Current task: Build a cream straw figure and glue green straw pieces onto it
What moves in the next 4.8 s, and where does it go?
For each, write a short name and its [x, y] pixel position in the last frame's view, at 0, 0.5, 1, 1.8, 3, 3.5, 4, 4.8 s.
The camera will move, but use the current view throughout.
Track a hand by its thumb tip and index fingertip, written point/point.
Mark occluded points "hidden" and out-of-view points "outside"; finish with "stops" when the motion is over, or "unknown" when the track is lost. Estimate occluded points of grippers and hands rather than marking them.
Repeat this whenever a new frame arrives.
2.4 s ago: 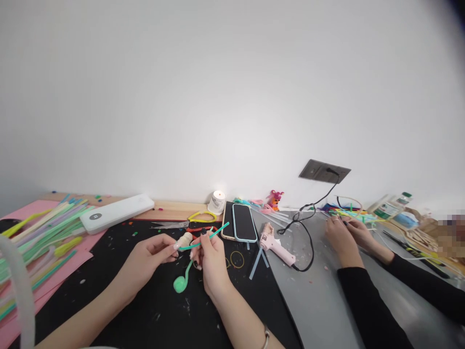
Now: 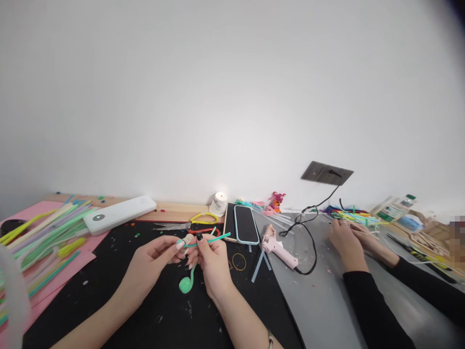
teal fuzzy straw with small coil: [203, 242] [198, 249] [204, 242] [202, 245] [197, 256] [219, 233] [215, 235] [208, 240]
left hand: [182, 244]/[182, 245] [192, 269]/[181, 283] [184, 244]/[186, 249] [189, 256]/[189, 257] [189, 271]/[173, 282] [181, 240]/[178, 237] [183, 251]/[191, 230] [189, 253]/[195, 239]
right hand: [199, 235]/[192, 246] [193, 245]/[190, 262] [197, 236]/[189, 248] [201, 235]/[203, 258] [193, 267]/[190, 273] [215, 232]/[212, 237] [209, 232]/[209, 237] [199, 237]/[202, 244]

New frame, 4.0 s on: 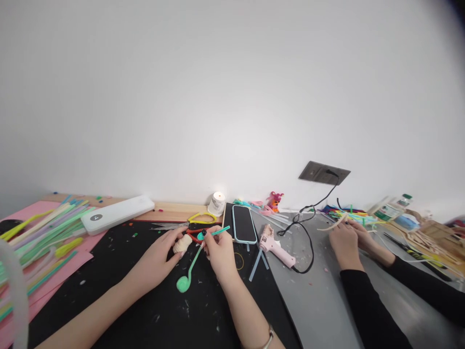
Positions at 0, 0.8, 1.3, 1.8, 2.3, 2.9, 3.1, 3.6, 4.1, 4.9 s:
teal fuzzy straw with small coil: [212, 235] [205, 239] [205, 240] [200, 239] [196, 242] [186, 236] [183, 235] [195, 224] [195, 225] [183, 238]
cream coiled straw figure: [182, 244] [185, 247] [187, 250] [185, 249] [187, 254] [180, 240] [179, 240] [179, 244] [170, 236] [177, 241]
left hand: [180, 250]/[189, 230] [186, 252]/[192, 238] [188, 253]/[195, 245] [186, 249]/[184, 239] [188, 250]/[184, 243] [178, 233]/[174, 230] [177, 234]/[173, 230] [183, 237]/[174, 225] [173, 233]/[171, 224] [177, 239]/[179, 232]
right hand: [206, 232]/[207, 236] [197, 236]/[200, 243] [195, 238]/[203, 241] [205, 230]/[210, 237] [203, 232]/[206, 237] [189, 247]/[187, 257] [185, 256]/[179, 263] [208, 233]/[201, 242] [208, 236]/[197, 237] [192, 248]/[182, 245]

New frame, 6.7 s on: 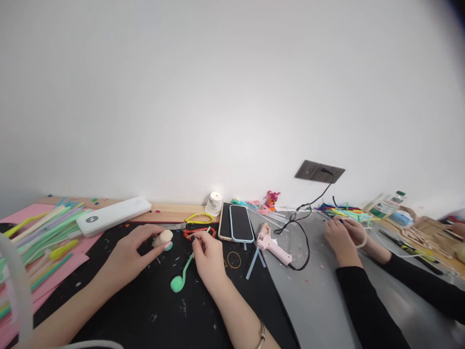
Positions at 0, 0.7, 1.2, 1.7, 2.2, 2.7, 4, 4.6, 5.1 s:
teal fuzzy straw with small coil: [169, 246] [173, 250] [148, 242] [184, 261] [184, 242] [182, 248] [135, 238] [121, 240] [121, 240]
light green fuzzy straw with large coil: [185, 271] [185, 271] [185, 271] [185, 271] [185, 271] [185, 271] [190, 245] [189, 238] [175, 251]
cream coiled straw figure: [164, 238] [160, 241] [145, 228] [174, 250] [161, 240] [167, 247] [137, 219] [170, 245] [169, 256]
left hand: [168, 244]/[167, 235] [163, 232]/[166, 233] [150, 227]/[148, 222] [174, 243]/[178, 235] [163, 232]/[167, 231] [167, 235]/[175, 236] [140, 224]/[141, 211] [171, 239]/[178, 234] [170, 237]/[180, 247]
right hand: [197, 240]/[188, 241] [199, 239]/[191, 240] [207, 233]/[199, 234] [173, 267]/[176, 235] [196, 242]/[190, 242] [188, 248]/[184, 245] [203, 246]/[192, 244] [203, 239]/[194, 234] [191, 242]/[194, 257]

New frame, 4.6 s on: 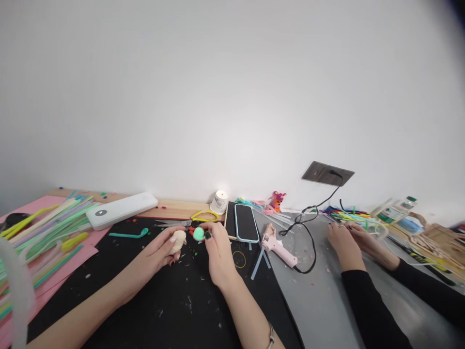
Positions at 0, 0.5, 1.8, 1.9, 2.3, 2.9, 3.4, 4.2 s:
light green fuzzy straw with large coil: [201, 236] [188, 248] [181, 255] [181, 256] [180, 248] [178, 250] [179, 252] [174, 248]
cream coiled straw figure: [177, 241] [177, 253] [173, 263] [173, 262] [174, 259] [175, 258] [174, 257] [170, 251]
left hand: [179, 236]/[185, 232] [178, 234]/[187, 244] [184, 239]/[183, 251] unknown
right hand: [210, 237]/[201, 232] [198, 239]/[201, 254] [193, 246]/[193, 255] [192, 246]/[192, 256] [191, 245]/[187, 253] [190, 249]/[179, 257] [192, 246]/[193, 252] [191, 247]/[188, 254]

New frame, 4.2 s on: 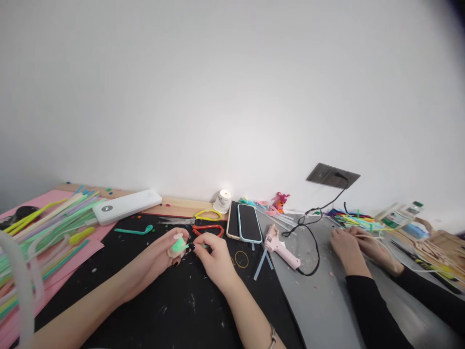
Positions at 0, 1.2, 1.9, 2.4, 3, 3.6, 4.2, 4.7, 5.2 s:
light green fuzzy straw with large coil: [181, 246] [188, 238] [194, 235] [192, 238] [191, 239] [189, 239] [190, 235] [191, 249] [197, 251]
cream coiled straw figure: [175, 249] [182, 246] [183, 239] [184, 245] [185, 249] [185, 248] [182, 243] [174, 232] [181, 240]
left hand: [181, 232]/[186, 237] [183, 234]/[193, 230] [187, 239]/[191, 223] [190, 247]/[190, 235] [189, 245]/[188, 238] [189, 244]/[192, 237] [185, 240]/[187, 225] [182, 237]/[178, 228] [189, 244]/[186, 238]
right hand: [195, 246]/[192, 252] [199, 243]/[190, 238] [206, 235]/[199, 239] [206, 239]/[198, 245] [204, 240]/[195, 232] [202, 242]/[191, 237] [206, 240]/[198, 237] [216, 234]/[210, 232] unknown

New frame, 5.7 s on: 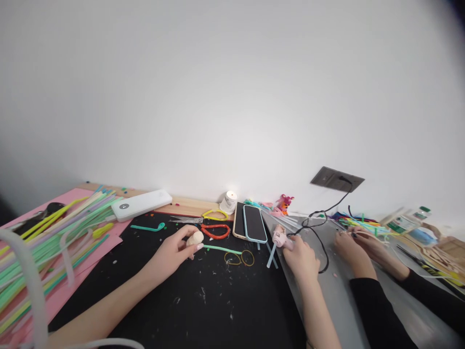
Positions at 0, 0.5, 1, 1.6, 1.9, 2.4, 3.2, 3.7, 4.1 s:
pink hot glue gun: [282, 239] [297, 227] [267, 213] [226, 237] stops
right hand: [290, 249]/[291, 239] [296, 240]/[299, 229] [263, 230]/[255, 208] [223, 248]/[216, 236] [223, 248]/[217, 240] [223, 248]/[218, 238] [223, 250]/[217, 240] [225, 247]/[220, 241] [223, 252]/[218, 242]

